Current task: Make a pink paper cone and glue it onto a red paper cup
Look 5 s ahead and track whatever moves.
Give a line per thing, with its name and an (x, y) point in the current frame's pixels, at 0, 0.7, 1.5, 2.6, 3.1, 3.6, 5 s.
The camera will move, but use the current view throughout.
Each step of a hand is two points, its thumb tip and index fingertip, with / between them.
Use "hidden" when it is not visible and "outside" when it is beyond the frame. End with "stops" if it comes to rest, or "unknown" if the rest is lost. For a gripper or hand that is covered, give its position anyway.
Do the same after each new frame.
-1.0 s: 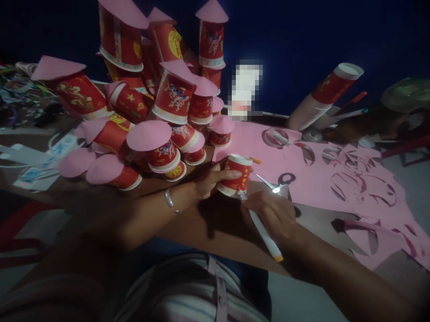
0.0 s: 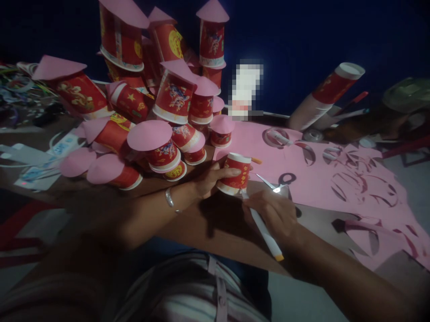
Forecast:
left hand: (242, 171)/(251, 164) (242, 172)/(252, 162) (237, 165)/(251, 162) (240, 166)/(244, 162) (234, 160)/(244, 159) (232, 160)/(247, 160) (251, 184)/(244, 166)
right hand: (245, 205)/(242, 206) (244, 204)/(244, 209) (243, 210)/(241, 211) (242, 213)/(240, 213) (244, 218)/(241, 218) (242, 212)/(239, 209) (244, 220)/(240, 209)

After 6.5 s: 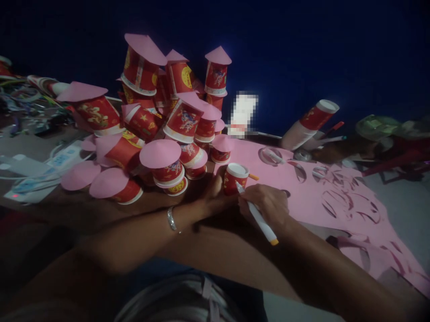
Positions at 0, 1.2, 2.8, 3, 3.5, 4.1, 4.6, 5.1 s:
white marker with orange end: (257, 215) (262, 214) (271, 214) (262, 224) (248, 219) (246, 222) (246, 221) (251, 220)
left hand: (248, 198)/(235, 182) (250, 199)/(238, 173) (252, 192)/(238, 178) (250, 197)/(234, 172) (248, 198)/(235, 176) (250, 197)/(232, 176) stops
right hand: (240, 196)/(239, 200) (245, 195)/(245, 199) (253, 193)/(250, 201) (244, 201)/(243, 207) (237, 200)/(234, 202) (235, 202)/(234, 206) (236, 203)/(234, 206) (239, 200)/(238, 205)

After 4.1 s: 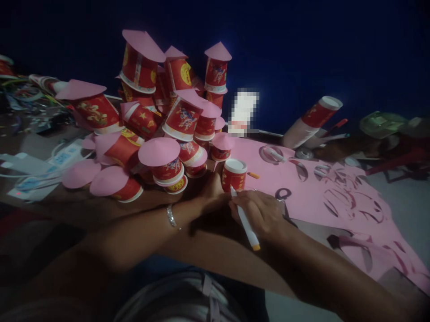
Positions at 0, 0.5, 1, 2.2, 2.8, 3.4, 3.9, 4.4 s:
white marker with orange end: (245, 221) (245, 220) (250, 218) (258, 213) (261, 212) (261, 213) (259, 220) (250, 222)
left hand: (250, 195)/(232, 175) (248, 196)/(231, 175) (250, 192)/(231, 175) (240, 185)/(236, 175) (241, 186)/(238, 175) (241, 187)/(236, 174) (248, 190)/(234, 174) (246, 195)/(233, 175)
right hand: (234, 201)/(233, 205) (235, 201)/(233, 204) (238, 198)/(237, 203) (244, 193)/(243, 197) (246, 192)/(245, 196) (245, 193)/(245, 198) (244, 199)/(242, 203) (237, 202)/(236, 206)

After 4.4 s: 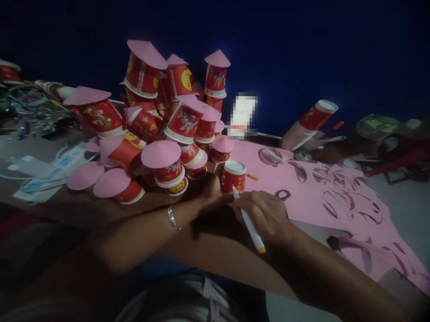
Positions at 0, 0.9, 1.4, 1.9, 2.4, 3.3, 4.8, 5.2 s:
white marker with orange end: (249, 223) (248, 218) (257, 211) (259, 216) (257, 215) (255, 220) (257, 190) (258, 190)
right hand: (237, 202)/(236, 206) (236, 200)/(235, 203) (244, 192)/(243, 195) (243, 195)/(243, 196) (242, 196)/(241, 197) (241, 199)/(239, 204) (248, 186)/(248, 173) (247, 185)/(248, 171)

